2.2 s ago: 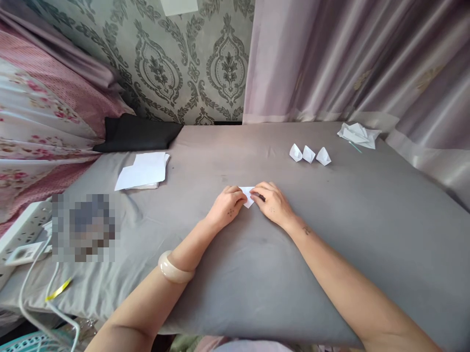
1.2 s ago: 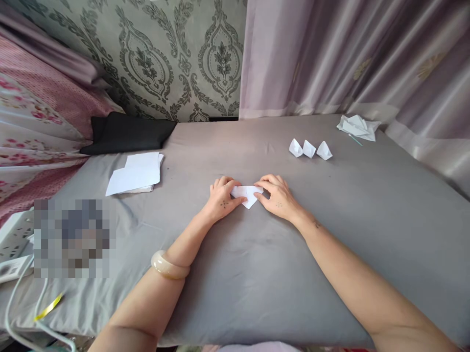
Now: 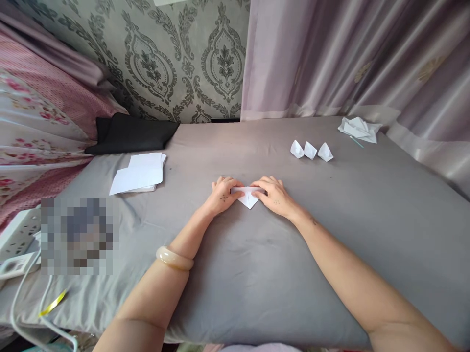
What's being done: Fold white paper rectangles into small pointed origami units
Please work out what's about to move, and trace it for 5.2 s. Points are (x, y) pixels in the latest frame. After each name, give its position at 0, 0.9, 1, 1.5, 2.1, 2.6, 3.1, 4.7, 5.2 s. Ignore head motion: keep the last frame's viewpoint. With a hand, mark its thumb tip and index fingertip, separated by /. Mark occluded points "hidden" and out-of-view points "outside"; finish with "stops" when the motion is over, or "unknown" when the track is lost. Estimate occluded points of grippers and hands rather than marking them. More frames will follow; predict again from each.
left hand: (242, 192)/(244, 190) (239, 191)/(241, 194) (239, 192)/(241, 194) (233, 195)/(241, 197) (236, 207)/(240, 197) (238, 208)/(238, 198) (242, 199)/(239, 207) (245, 201)/(242, 198) (253, 201)/(250, 198)
right hand: (254, 192)/(249, 189) (255, 193)/(246, 195) (256, 193)/(246, 196) (261, 198)/(250, 197) (269, 196)/(257, 192) (248, 204)/(245, 192) (264, 197)/(260, 200) (262, 196)/(253, 190) (260, 201)/(263, 204)

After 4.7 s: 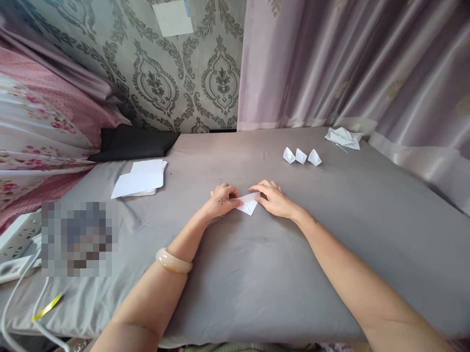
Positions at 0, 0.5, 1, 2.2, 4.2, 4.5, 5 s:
left hand: (242, 202)/(239, 200) (249, 200)/(246, 198) (245, 200)/(240, 204) (237, 198)/(233, 204) (237, 201)/(232, 206) (237, 202)/(232, 205) (237, 201)/(248, 199)
right hand: (258, 198)/(249, 192) (256, 200)/(258, 204) (260, 196)/(257, 203) (261, 199)/(264, 208) (262, 201)/(270, 210) (262, 202)/(269, 210) (263, 202)/(270, 205)

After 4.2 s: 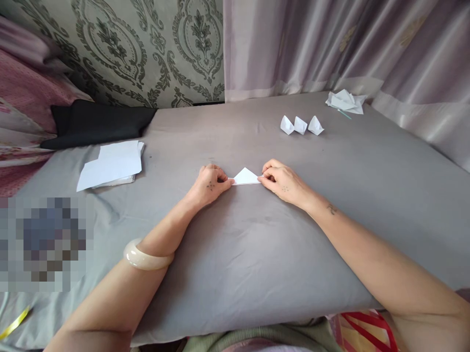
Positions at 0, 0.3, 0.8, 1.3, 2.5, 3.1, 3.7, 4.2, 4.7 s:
folded white origami paper: (246, 178) (246, 178) (248, 177) (245, 175) (247, 177) (256, 164) (261, 188) (259, 184) (256, 178)
left hand: (233, 181)/(226, 187) (232, 182)/(227, 186) (232, 181)/(244, 178) (236, 183)/(248, 184) (229, 187)/(232, 188) (244, 169)/(246, 177) (256, 177)/(259, 178) (256, 177)/(262, 175) (252, 175)/(258, 169)
right hand: (261, 178)/(270, 187) (260, 179)/(269, 187) (262, 179)/(270, 182) (253, 188)/(244, 183) (269, 184)/(271, 197) (273, 166)/(266, 159) (262, 185)/(260, 190) (267, 181)/(258, 178) (264, 182)/(252, 165)

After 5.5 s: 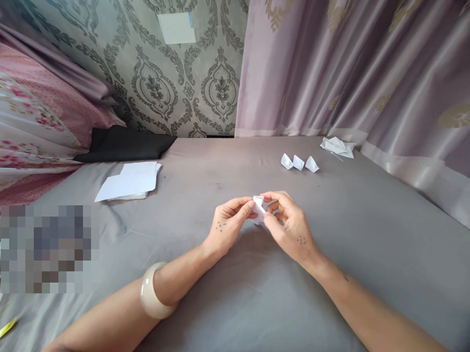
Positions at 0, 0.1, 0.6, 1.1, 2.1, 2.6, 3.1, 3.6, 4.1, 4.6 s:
folded white origami paper: (258, 210) (259, 212) (261, 214) (261, 219) (260, 219) (259, 220) (255, 225) (251, 228) (254, 227) (255, 227)
right hand: (267, 214)/(262, 200) (268, 214)/(261, 205) (264, 205)/(262, 206) (266, 207)/(262, 208) (269, 214)/(253, 206) (271, 216)/(254, 213) (259, 211)/(260, 204) (261, 213)/(253, 206) (261, 211)/(253, 205) (259, 207)/(254, 205)

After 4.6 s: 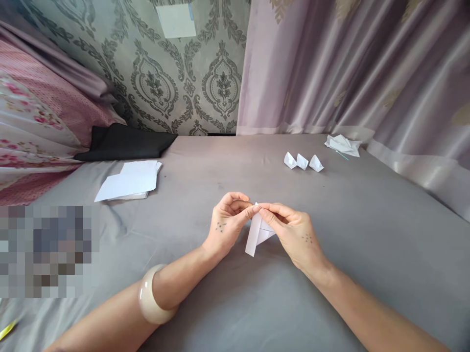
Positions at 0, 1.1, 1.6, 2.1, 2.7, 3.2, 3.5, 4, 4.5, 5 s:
folded white origami paper: (258, 230) (269, 239) (262, 220) (267, 206) (262, 212) (263, 207) (263, 207) (262, 212) (264, 217) (266, 218)
left hand: (259, 207)/(253, 203) (264, 205)/(253, 220) (261, 214)/(251, 219) (251, 198)/(255, 214) (256, 200)/(259, 199) (258, 203)/(262, 201) (258, 203)/(263, 200) (260, 205)/(266, 200) (263, 206)/(265, 203) (266, 208)/(270, 204)
right hand: (262, 209)/(256, 207) (257, 210)/(261, 226) (259, 221)/(251, 216) (262, 218)/(260, 217) (276, 208)/(275, 207) (268, 210)/(261, 200) (269, 210)/(260, 199) (265, 207)/(261, 202) (265, 206)/(260, 206) (270, 207)/(265, 213)

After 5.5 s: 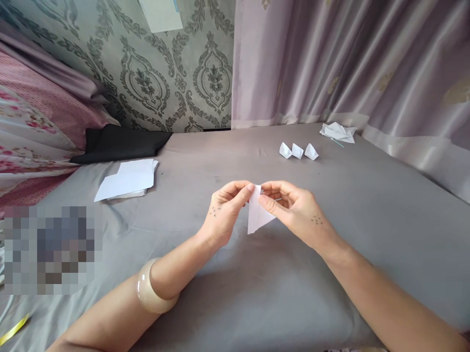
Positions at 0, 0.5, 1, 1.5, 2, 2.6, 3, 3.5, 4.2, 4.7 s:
folded white origami paper: (258, 210) (260, 216) (255, 219) (251, 221) (257, 218) (262, 207) (265, 211) (263, 212) (250, 195) (246, 201)
left hand: (254, 187)/(256, 192) (257, 193)/(258, 198) (253, 195)/(253, 202) (251, 192)/(246, 203) (256, 193)/(254, 200) (255, 192)/(259, 203) (263, 203)/(263, 206) (267, 213)/(266, 209) (249, 201)/(246, 195) (246, 202)/(248, 185)
right hand: (259, 199)/(260, 192) (261, 195)/(259, 194) (262, 200)/(254, 201) (259, 208)/(250, 208) (255, 197)/(250, 199) (265, 190)/(263, 194) (269, 192)/(266, 195) (261, 198)/(258, 205) (262, 208)/(261, 217) (264, 206)/(256, 209)

